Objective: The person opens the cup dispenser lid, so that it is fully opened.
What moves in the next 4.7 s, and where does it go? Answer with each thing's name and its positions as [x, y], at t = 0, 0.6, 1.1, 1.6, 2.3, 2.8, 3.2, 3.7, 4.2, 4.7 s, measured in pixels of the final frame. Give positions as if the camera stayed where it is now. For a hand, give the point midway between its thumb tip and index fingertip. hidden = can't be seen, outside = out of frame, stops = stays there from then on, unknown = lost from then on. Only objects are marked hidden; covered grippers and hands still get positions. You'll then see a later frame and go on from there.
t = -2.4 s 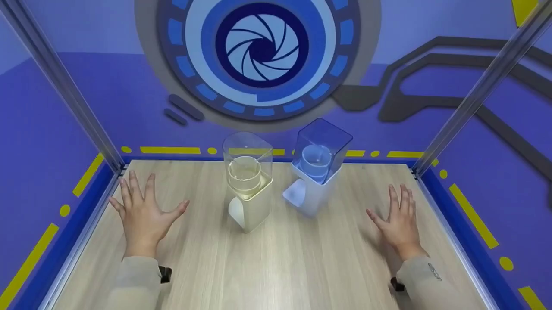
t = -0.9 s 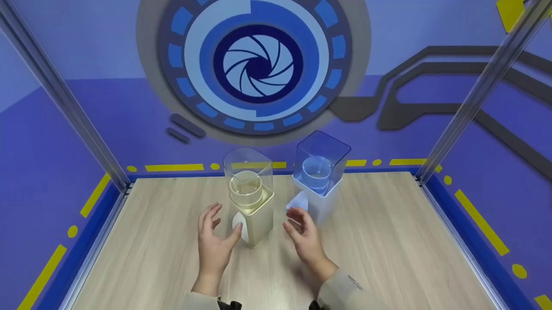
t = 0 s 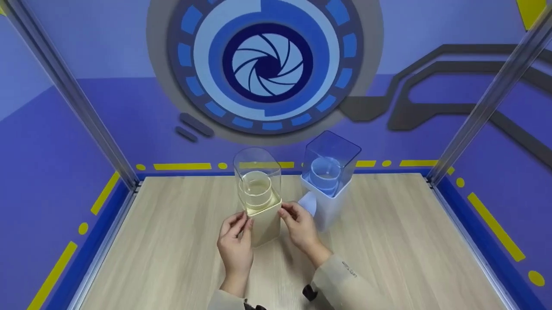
cream cup dispenser body: [261, 214] [260, 216] [260, 219] [263, 222] [262, 223] [262, 223] [264, 226] [267, 234] [265, 243] [265, 245]
clear dispenser lid: [258, 177] [258, 179] [259, 185] [262, 190] [261, 190] [261, 189] [262, 193] [266, 203] [266, 213] [265, 215]
left hand: [254, 218] [246, 216] [241, 216] [245, 217] [255, 222] [257, 220] [255, 223] [256, 229] [257, 235] [255, 234]
right hand: [281, 210] [279, 221] [270, 234] [267, 240] [288, 205] [282, 207] [284, 214] [286, 228] [287, 240] [283, 209]

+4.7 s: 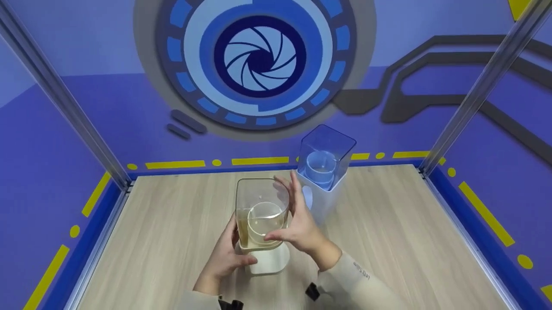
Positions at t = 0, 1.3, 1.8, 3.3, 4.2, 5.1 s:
clear dispenser lid: [262, 210] [261, 211] [262, 211] [262, 210] [262, 209] [267, 162]
right hand: [281, 204] [265, 212] [266, 213] [266, 212] [267, 211] [272, 165]

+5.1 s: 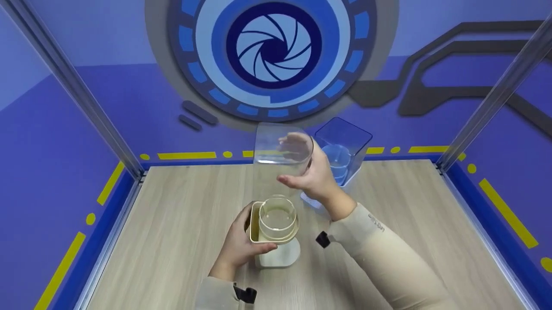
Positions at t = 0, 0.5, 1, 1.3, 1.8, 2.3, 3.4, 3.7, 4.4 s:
clear dispenser lid: [281, 158] [270, 157] [267, 167] [264, 176] [266, 184] stops
left hand: [272, 224] [273, 226] [272, 225] [273, 225] [270, 225] [270, 226] [277, 222] [308, 230] [349, 208]
right hand: [284, 159] [276, 153] [273, 167] [271, 176] [273, 186] [277, 188] [323, 206] [346, 198] [372, 177]

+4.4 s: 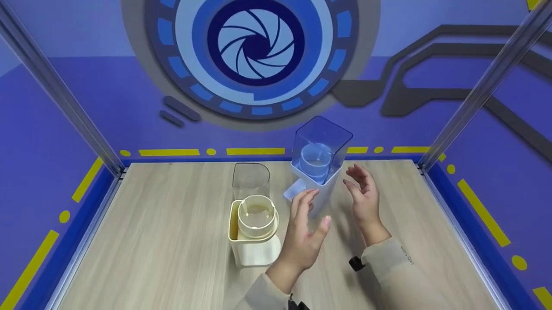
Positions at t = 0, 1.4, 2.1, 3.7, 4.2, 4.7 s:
light blue cup dispenser body: [312, 184] [313, 184] [321, 198] [333, 201] [334, 204] [342, 211]
translucent blue dispenser lid: [321, 147] [319, 148] [328, 165] [342, 169] [344, 173] [351, 179]
left hand: [327, 207] [317, 191] [319, 209] [335, 209] stops
right hand: [354, 176] [339, 173] [347, 194] [360, 167] [364, 180] [366, 196]

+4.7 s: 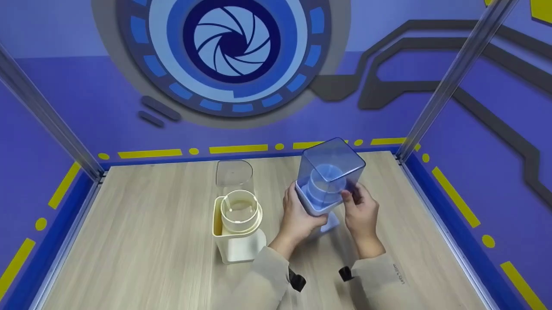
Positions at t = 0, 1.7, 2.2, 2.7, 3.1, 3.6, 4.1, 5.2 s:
translucent blue dispenser lid: [330, 171] [332, 177] [334, 174] [339, 171] [344, 168] hidden hidden [361, 170]
right hand: [346, 186] [347, 169] [348, 167] unknown

